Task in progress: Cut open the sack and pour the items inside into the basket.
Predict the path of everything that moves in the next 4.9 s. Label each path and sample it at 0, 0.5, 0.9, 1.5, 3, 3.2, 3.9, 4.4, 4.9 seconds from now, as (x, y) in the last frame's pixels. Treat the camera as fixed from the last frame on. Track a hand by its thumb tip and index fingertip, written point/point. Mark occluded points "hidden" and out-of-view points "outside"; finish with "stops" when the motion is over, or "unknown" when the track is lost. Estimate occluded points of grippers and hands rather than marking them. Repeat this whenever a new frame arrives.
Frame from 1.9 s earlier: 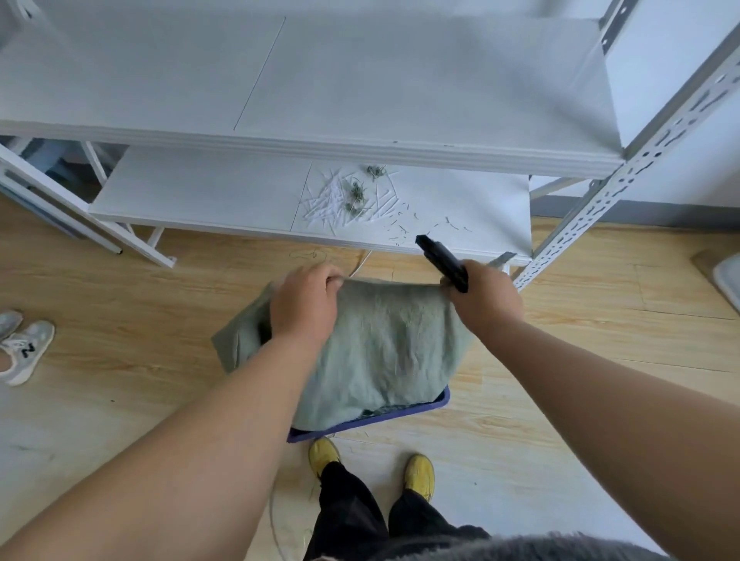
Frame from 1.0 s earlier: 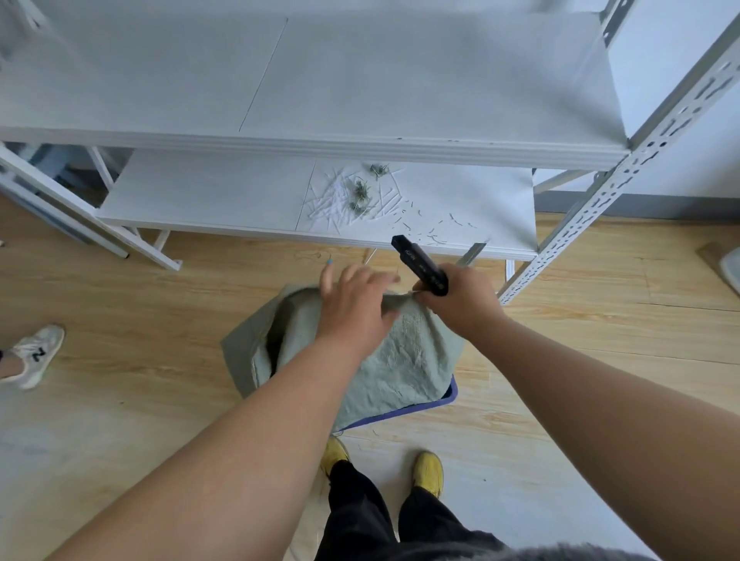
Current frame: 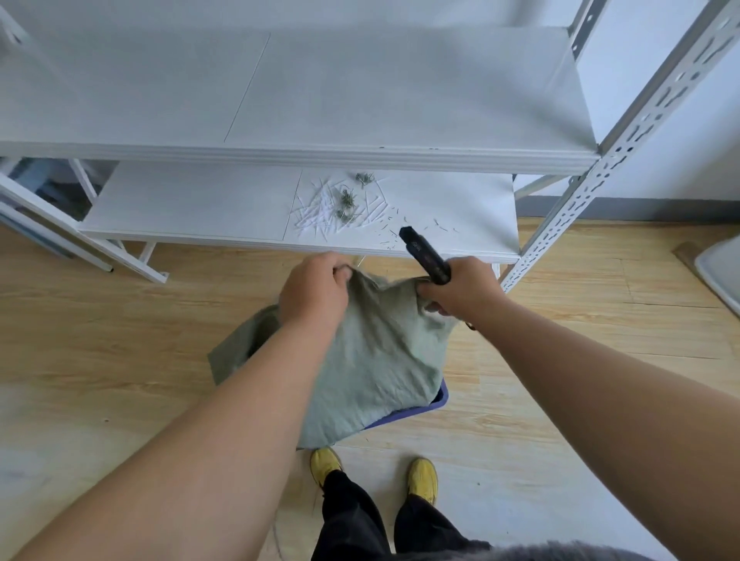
green woven sack: (370, 353) (368, 333) (352, 353) (326, 345) (307, 365) (300, 349) (310, 348) (320, 350) (299, 337)
black utility knife: (428, 257) (439, 222) (383, 250) (373, 237) (304, 264) (330, 239) (327, 238) (309, 249) (323, 221)
left hand: (338, 259)/(345, 260) (322, 248)/(328, 248) (353, 258)/(362, 241) (278, 282)/(290, 275) (258, 350)/(257, 353) (233, 294)/(241, 291) (240, 283)/(251, 275) (298, 333)/(265, 299) (240, 285)/(239, 271)
right hand: (420, 276)/(432, 280) (420, 251)/(429, 261) (355, 288)/(368, 266) (347, 263)/(361, 260) (294, 297)/(303, 288) (316, 266)/(325, 262) (317, 272)/(324, 254) (297, 283)/(306, 276) (309, 246)/(322, 248)

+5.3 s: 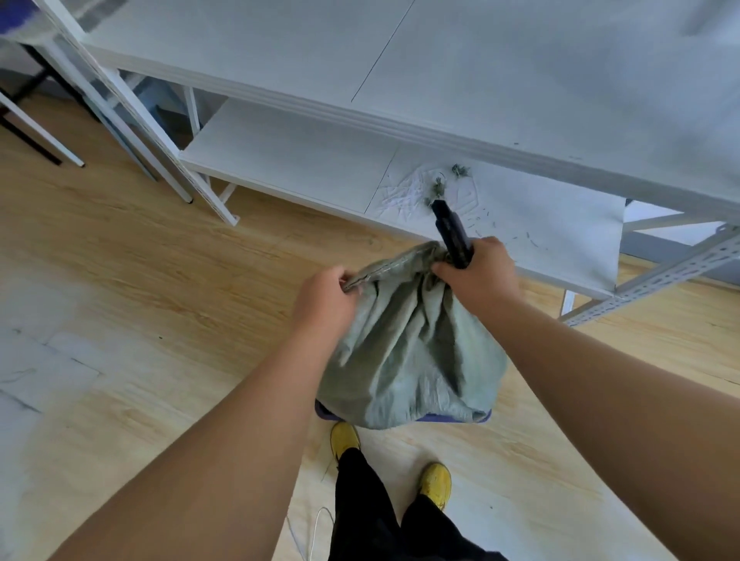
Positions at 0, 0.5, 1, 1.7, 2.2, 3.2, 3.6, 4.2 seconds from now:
green woven sack: (407, 345) (409, 356) (399, 338) (419, 330) (423, 327) (428, 302) (417, 297) (424, 267)
black utility knife: (453, 236) (418, 241) (442, 219) (441, 190) (460, 213) (489, 225) (470, 250) (471, 202)
left hand: (361, 283)/(359, 278) (392, 293)/(406, 267) (377, 254)/(380, 250) (400, 277)/(380, 246) (398, 259)/(384, 248) (399, 219)/(392, 217) (442, 236)/(426, 225) (419, 249)/(412, 249)
right hand: (434, 263)/(451, 265) (401, 281)/(412, 255) (418, 251)/(429, 240) (422, 234)/(435, 223) (413, 254)/(450, 208) (444, 240)/(474, 218) (430, 262)/(449, 268) (437, 211)/(452, 216)

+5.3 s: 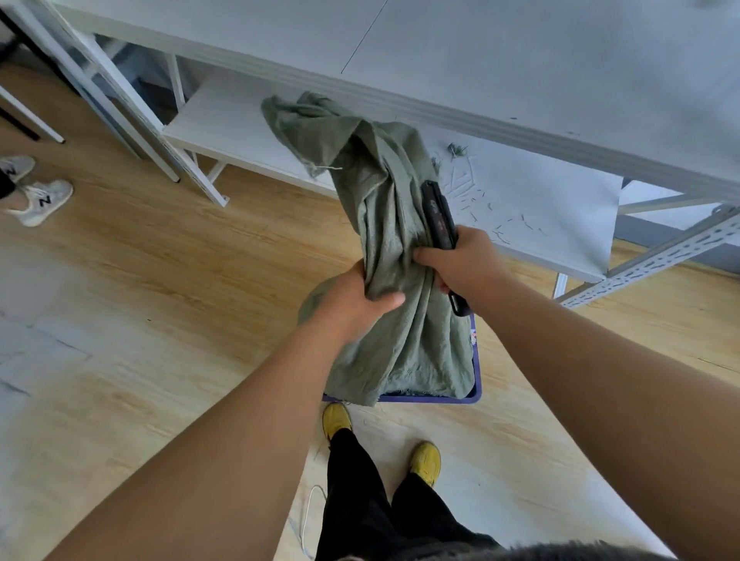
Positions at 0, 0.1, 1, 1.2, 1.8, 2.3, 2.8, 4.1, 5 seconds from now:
green woven sack: (395, 254) (392, 250) (385, 241) (386, 231) (392, 242) (397, 232) (434, 208) (369, 190) (353, 239)
black utility knife: (442, 234) (438, 225) (435, 210) (444, 189) (457, 196) (455, 168) (508, 139) (454, 207) (435, 199)
left hand: (406, 293)/(386, 265) (400, 268)/(385, 249) (375, 191)/(369, 194) (373, 178)/(369, 186) (399, 223)/(368, 206) (384, 222)/(384, 224) (425, 148)/(419, 134) (414, 180)/(389, 176) (413, 259)/(396, 247)
right hand: (419, 252)/(435, 256) (414, 241)/(429, 244) (399, 224)/(416, 226) (413, 202)/(424, 202) (425, 208)/(439, 205) (412, 188)/(433, 184) (467, 166)/(483, 151) (408, 233)/(436, 226) (388, 210)/(413, 216)

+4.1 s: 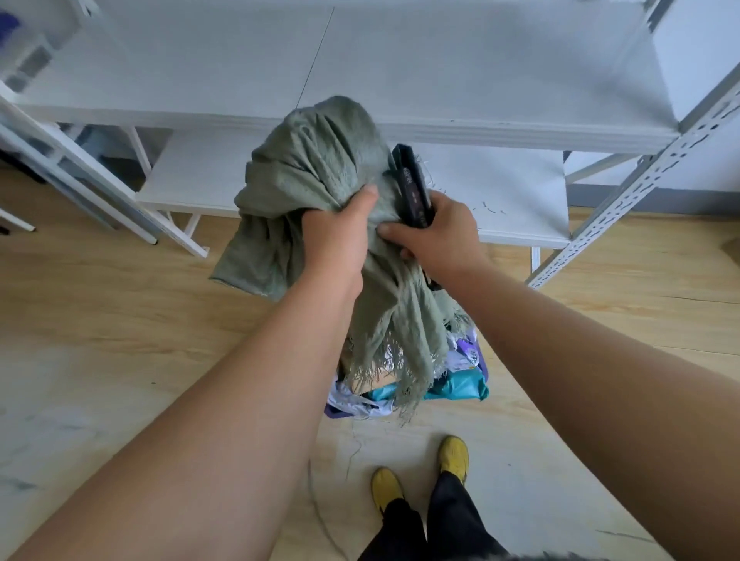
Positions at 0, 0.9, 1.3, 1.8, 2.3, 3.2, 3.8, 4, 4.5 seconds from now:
green woven sack: (341, 202) (337, 247) (314, 220) (293, 184) (248, 189) (203, 233) (226, 225) (233, 225) (237, 246)
black utility knife: (414, 201) (397, 198) (420, 223) (402, 191) (358, 174) (309, 238) (296, 145) (281, 138) (356, 255)
left hand: (377, 186)/(355, 188) (391, 253)/(375, 248) (381, 215)/(366, 204) (357, 181)/(333, 168) (294, 163)/(272, 151) (230, 183)/(211, 189) (279, 218)/(256, 196) (270, 215)/(243, 189) (246, 234)/(226, 221)
right hand: (382, 231)/(404, 220) (361, 215)/(382, 215) (395, 252)/(408, 238) (374, 214)/(389, 201) (325, 205)/(346, 197) (273, 275)/(288, 235) (248, 174)/(271, 171) (233, 170)/(260, 164) (329, 276)/(325, 260)

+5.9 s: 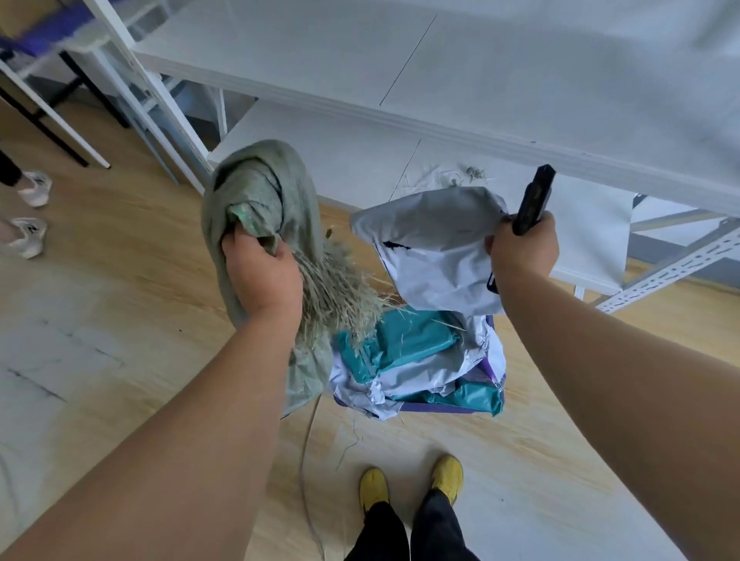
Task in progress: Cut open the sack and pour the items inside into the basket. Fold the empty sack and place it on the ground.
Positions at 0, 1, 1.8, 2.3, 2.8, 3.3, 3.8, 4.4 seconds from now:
green woven sack: (283, 243) (240, 200) (283, 302) (295, 309) (194, 289) (66, 263) (32, 188) (208, 213)
black utility knife: (530, 208) (521, 219) (434, 343) (424, 369) (401, 343) (301, 328) (288, 293) (320, 253)
large gray mailer bag: (437, 249) (445, 248) (465, 344) (446, 335) stops
left hand: (274, 234)/(248, 215) (230, 180)/(202, 157) (272, 304)/(252, 285) (284, 312)/(267, 295) (166, 278)/(135, 258) (19, 254)/outside (35, 196)/(5, 178) (199, 217)/(190, 206)
right hand: (512, 222)/(517, 219) (507, 238)/(514, 230) (427, 359)/(427, 346) (409, 379)/(404, 365) (385, 354)/(383, 341) (282, 339)/(284, 330) (270, 306)/(276, 299) (303, 259)/(310, 259)

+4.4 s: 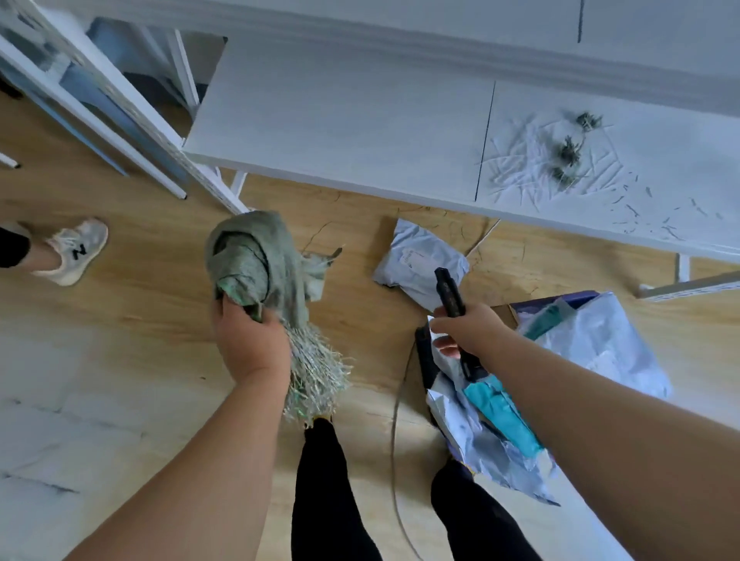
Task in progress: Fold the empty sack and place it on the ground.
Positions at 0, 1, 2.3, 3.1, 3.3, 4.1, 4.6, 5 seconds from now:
green woven sack: (272, 289) (329, 267) (358, 299) (507, 372) (507, 379) (463, 438) outside outside
black utility knife: (456, 312) (406, 293) (500, 289) (654, 406) (593, 409) (560, 411) outside outside
small gray mailer bag: (419, 264) (420, 266) (470, 298) (590, 385) (600, 379) (684, 435) hidden hidden
left hand: (261, 303)/(236, 284) (355, 284)/(347, 270) (359, 315)/(345, 298) (509, 386)/(492, 376) (507, 388)/(490, 381) (442, 471)/(427, 467) outside outside
right hand: (433, 329)/(436, 321) (395, 282)/(402, 286) (482, 298)/(483, 305) (656, 431)/(656, 416) (594, 427)/(585, 393) (537, 440)/(525, 414) outside outside

